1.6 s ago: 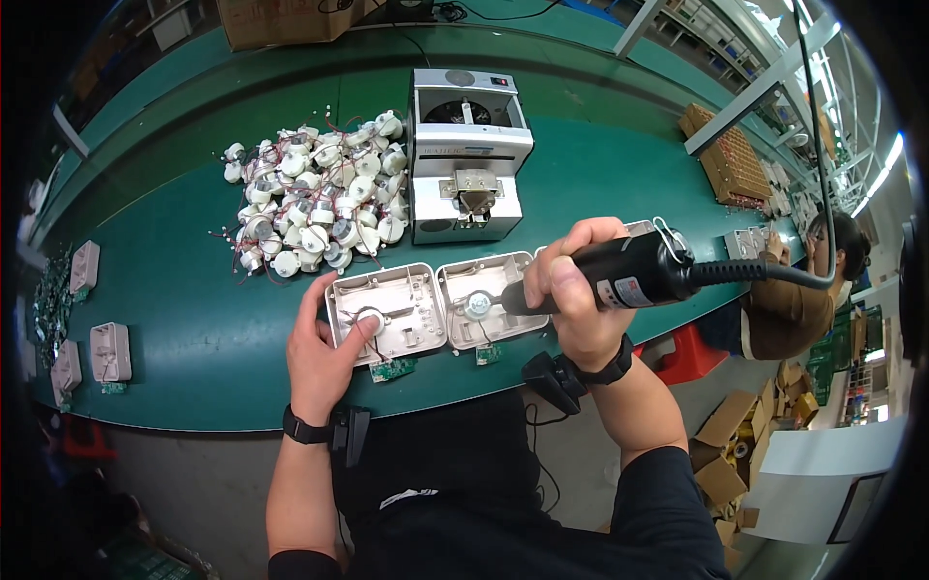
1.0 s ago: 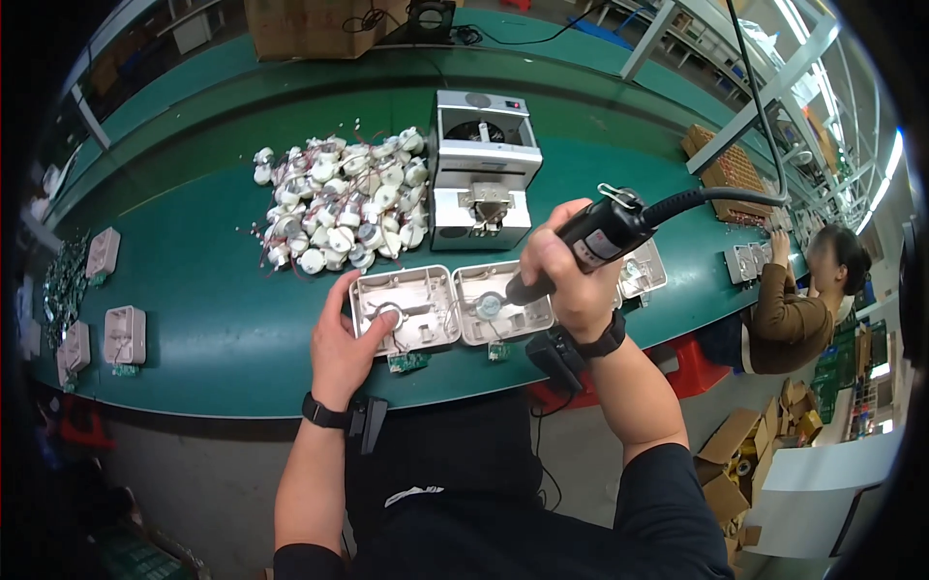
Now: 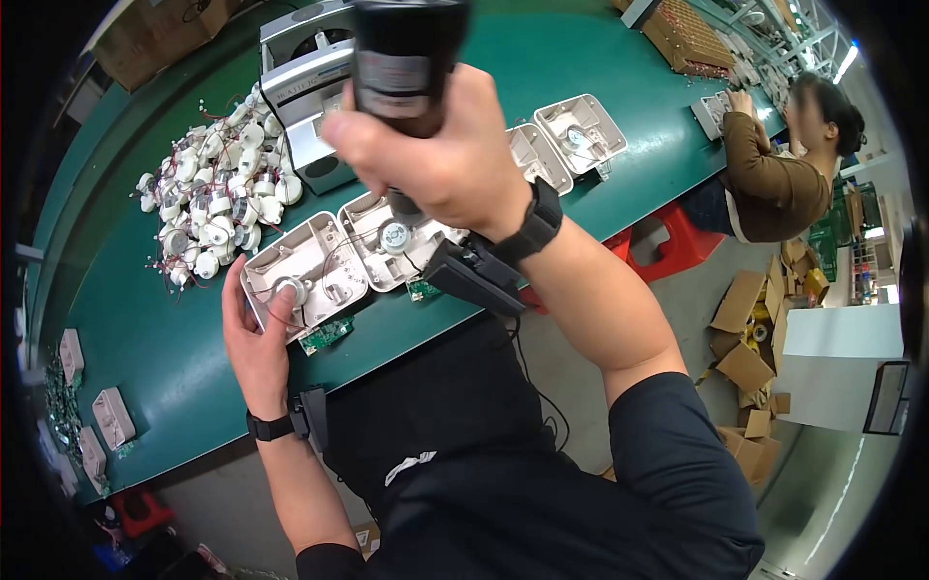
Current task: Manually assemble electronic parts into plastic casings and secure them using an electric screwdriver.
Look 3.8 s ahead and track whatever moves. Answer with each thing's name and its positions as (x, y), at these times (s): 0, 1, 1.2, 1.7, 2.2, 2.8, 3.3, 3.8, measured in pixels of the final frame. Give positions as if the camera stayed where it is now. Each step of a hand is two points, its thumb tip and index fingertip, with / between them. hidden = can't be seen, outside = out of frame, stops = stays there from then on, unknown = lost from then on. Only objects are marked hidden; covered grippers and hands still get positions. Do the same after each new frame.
black electric screwdriver: (406, 84) outside (429, 127) (413, 149) outside outside (360, 172) (410, 77)
white plastic casing with motor: (303, 275) (295, 281) (295, 281) (292, 283) (327, 265) (335, 269) stops
left hand: (286, 288)/(246, 255) (300, 289)/(256, 257) (301, 287)/(258, 255) (302, 287)/(256, 255) (338, 269)/(289, 239) (348, 273)/(297, 238) stops
right hand: (331, 126)/(353, 128) (325, 15)/(349, 17) (341, 142)/(359, 105) (340, 177)/(352, 139) outside outside (293, 206)/(308, 164) (329, 82)/(344, 46)

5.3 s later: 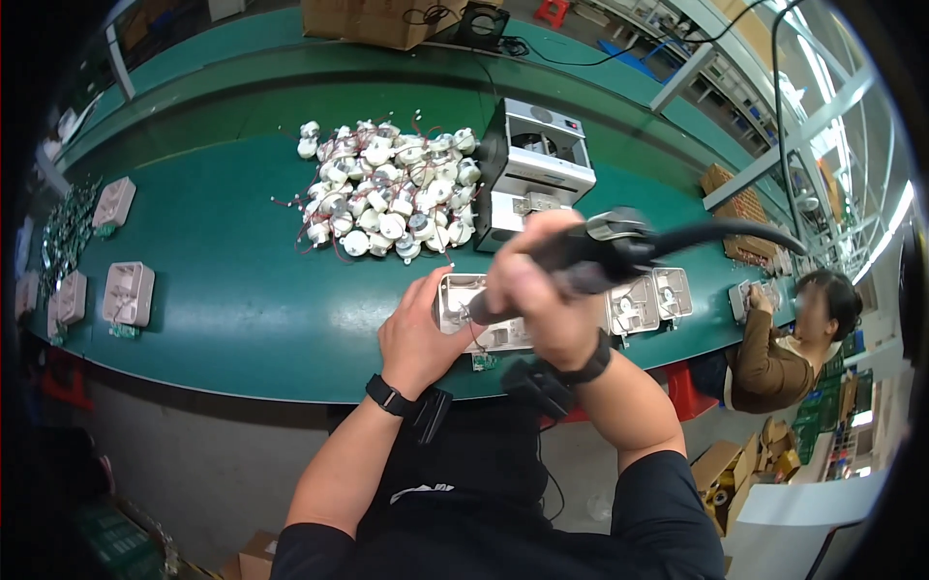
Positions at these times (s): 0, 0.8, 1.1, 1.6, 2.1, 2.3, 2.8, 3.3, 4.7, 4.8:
black electric screwdriver: (566, 268) (741, 340) (756, 326) (759, 315) (729, 223) (659, 198) (602, 209) (591, 225) stops
white plastic casing with motor: (485, 313) (555, 324) (611, 310) (633, 291) stops
white plastic casing with motor: (557, 309) (557, 309) (622, 303) (677, 295) stops
white plastic casing with motor: (631, 304) (631, 304) (678, 301) (707, 298) stops
white plastic casing with motor: (671, 293) (671, 293) (711, 293) (727, 299) stops
white plastic casing with circuit board: (128, 293) (128, 293) (128, 293) (128, 293) (128, 293) (128, 293) (128, 293) (165, 286) (205, 303) (205, 303)
white plastic casing with circuit board: (113, 203) (113, 203) (113, 203) (113, 203) (113, 203) (113, 203) (113, 203) (113, 203) (131, 278) (138, 291)
left hand: (479, 324)/(448, 270) (512, 367)/(490, 284) (570, 343)/(552, 267) (617, 314)/(595, 247) (555, 329)/(548, 275) (460, 346)/(446, 312) (168, 299)/(143, 282) (193, 313)/(181, 295) (143, 292)/(141, 289) (153, 303)/(149, 298)
right hand: (509, 264)/(529, 236) (720, 319)/(725, 322) (736, 306)/(737, 310) (756, 291)/(755, 292) (712, 180)/(706, 203) (653, 148)/(644, 171) (598, 188)/(597, 192) (617, 236)/(627, 217) (423, 410)/(418, 373) (423, 412)/(416, 375)

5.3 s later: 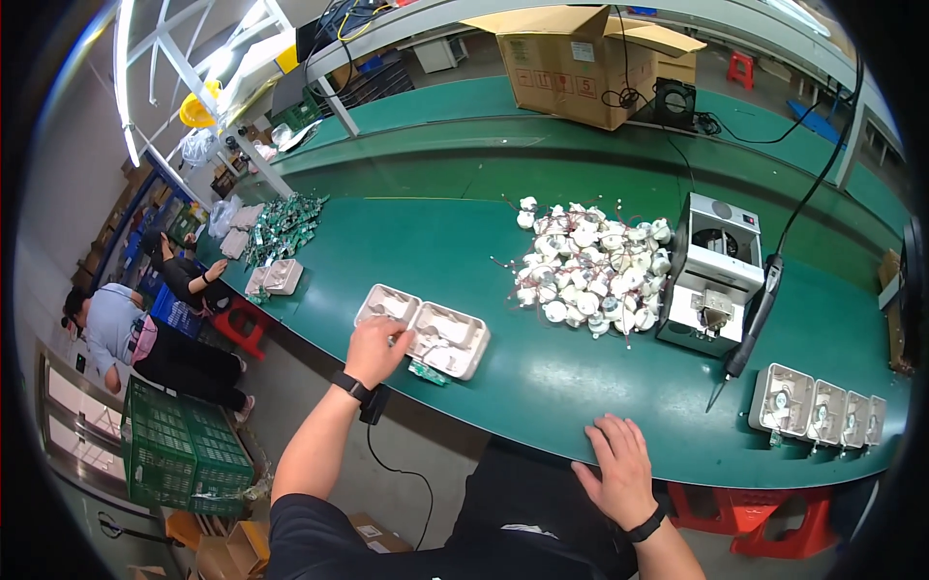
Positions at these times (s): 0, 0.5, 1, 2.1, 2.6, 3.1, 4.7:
white plastic casing with circuit board: (447, 339) (587, 376) stops
white plastic casing with circuit board: (388, 315) (502, 343) stops
white plastic casing with circuit board: (283, 275) (283, 275) (283, 275) (287, 278) (287, 282) (307, 278) (413, 325)
white plastic casing with circuit board: (260, 280) (260, 280) (260, 280) (260, 280) (255, 283) (265, 282) (357, 301)
left hand: (410, 333)/(405, 329) (538, 364)/(522, 368) (313, 275)/(286, 268) (302, 287)/(271, 281) (300, 291)/(274, 286) (319, 291)/(297, 285) (384, 313)/(379, 302)
right hand: (583, 466)/(594, 430) (623, 451)/(641, 421) (633, 435)/(649, 415) (639, 439)/(649, 420) (642, 437)/(651, 420) (634, 432)/(644, 416) (620, 446)/(634, 425)

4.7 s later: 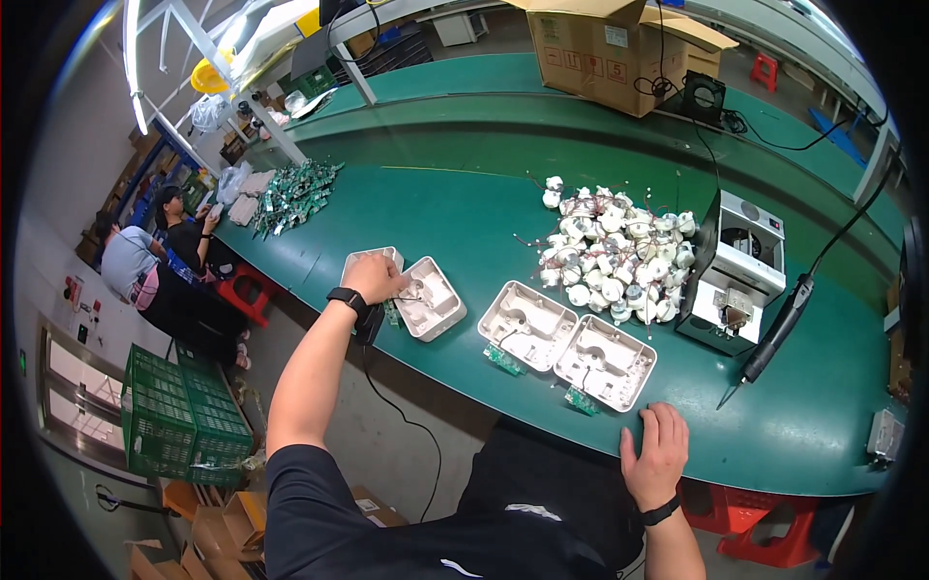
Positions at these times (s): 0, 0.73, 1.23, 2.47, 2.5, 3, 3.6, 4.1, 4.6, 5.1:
black electric screwdriver: (778, 331) (778, 331) (778, 331) (785, 314) (787, 312) (775, 322) stops
white plastic casing with circuit board: (605, 362) (605, 362) (626, 373) (702, 384) stops
white plastic casing with circuit board: (528, 325) (528, 325) (547, 338) (625, 362) stops
white plastic casing with circuit board: (427, 299) (443, 297) (471, 310) (540, 343) stops
white plastic casing with circuit board: (372, 271) (387, 271) (417, 275) (478, 314) stops
small white motor with wires: hidden hidden hidden hidden hidden hidden (552, 238) (597, 320) (620, 431) (618, 438)
left hand: (398, 284)/(393, 274) (408, 291)/(401, 281) (437, 298)/(432, 288) (487, 335)/(488, 315) (488, 347)/(490, 325) (498, 291)/(496, 268) (543, 235)/(546, 219) (585, 327)/(603, 294) (611, 451)/(627, 408) (612, 456)/(622, 399)
right hand: (631, 434)/(647, 414) (635, 437)/(649, 416) (663, 420)/(679, 397) (771, 349)/(776, 344) (775, 347)/(780, 343) (799, 403)/(796, 395) (792, 400)/(788, 393) (696, 434)/(714, 416) (618, 456)/(640, 420) (620, 453)/(630, 424)

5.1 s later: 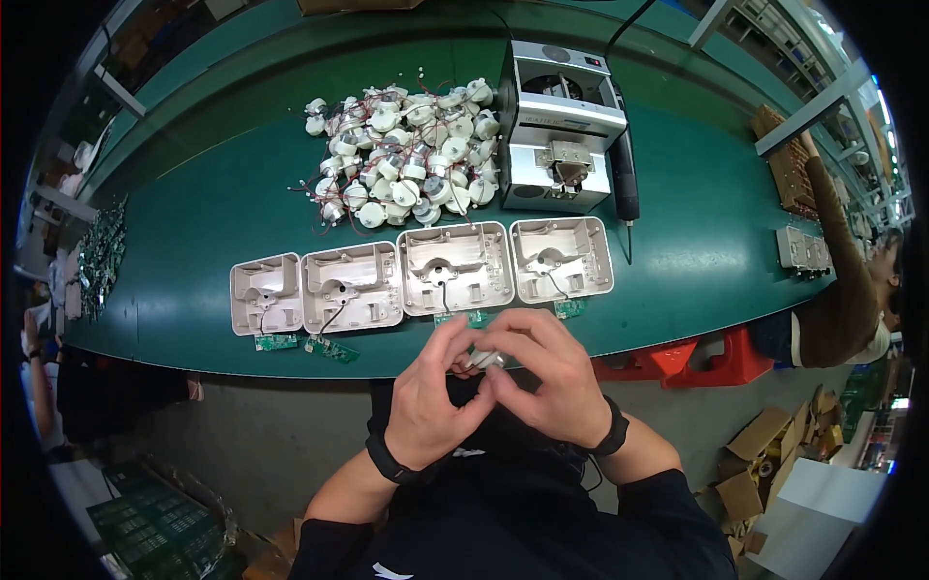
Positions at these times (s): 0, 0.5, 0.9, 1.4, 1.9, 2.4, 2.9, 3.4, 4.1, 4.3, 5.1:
small white motor with wires: (485, 358) (487, 364) (482, 350) (500, 356) (600, 255) (554, 271) (541, 266) (540, 261) (549, 259) stops
small white motor with wires: hidden hidden hidden hidden hidden hidden hidden hidden hidden (347, 189) (308, 184)
left hand: (491, 377)/(465, 315) (485, 386)/(465, 312) (474, 368)/(467, 327) (501, 380)/(479, 350) (566, 360)/(571, 312) (553, 327)/(561, 291) (555, 334)/(557, 294) (376, 246)/(370, 208) (368, 215)/(367, 191) (346, 201)/(347, 176) (306, 207)/(298, 163)
right hand: (496, 372)/(489, 339) (511, 376)/(517, 360) (490, 444)/(490, 435) (499, 385)/(514, 349) (615, 273)/(619, 248) (572, 280)/(569, 262) (564, 281)/(556, 269) (552, 271)/(553, 260) (619, 299)/(620, 272) (627, 306)/(635, 280) (386, 232)/(377, 178)

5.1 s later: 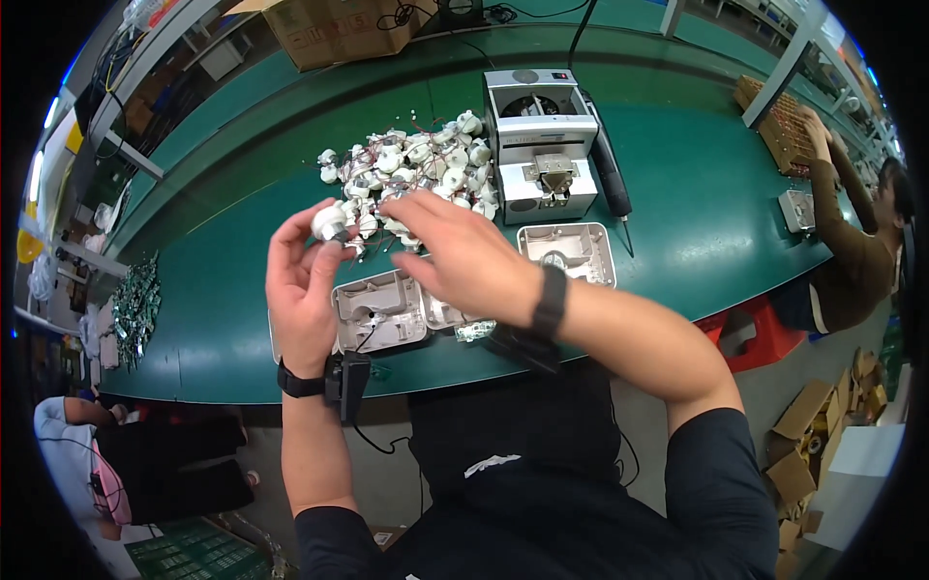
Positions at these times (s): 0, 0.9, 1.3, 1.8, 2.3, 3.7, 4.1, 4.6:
small white motor with wires: (331, 225) (321, 213) (323, 219) (320, 247) (438, 364) (456, 291) stops
left hand: (332, 244)/(320, 208) (326, 213)/(319, 193) (344, 218)/(343, 194) (319, 258)/(318, 216) (459, 390)/(428, 354) (467, 346)/(463, 313) (439, 355)/(429, 317) (323, 186)/(323, 172)
right hand: (402, 258)/(388, 213) (359, 213)/(355, 211) (377, 210)/(367, 210) (348, 262)/(320, 216) (477, 374)/(463, 348) (469, 301)/(466, 280) (478, 305)/(466, 278) (545, 402)/(546, 384)

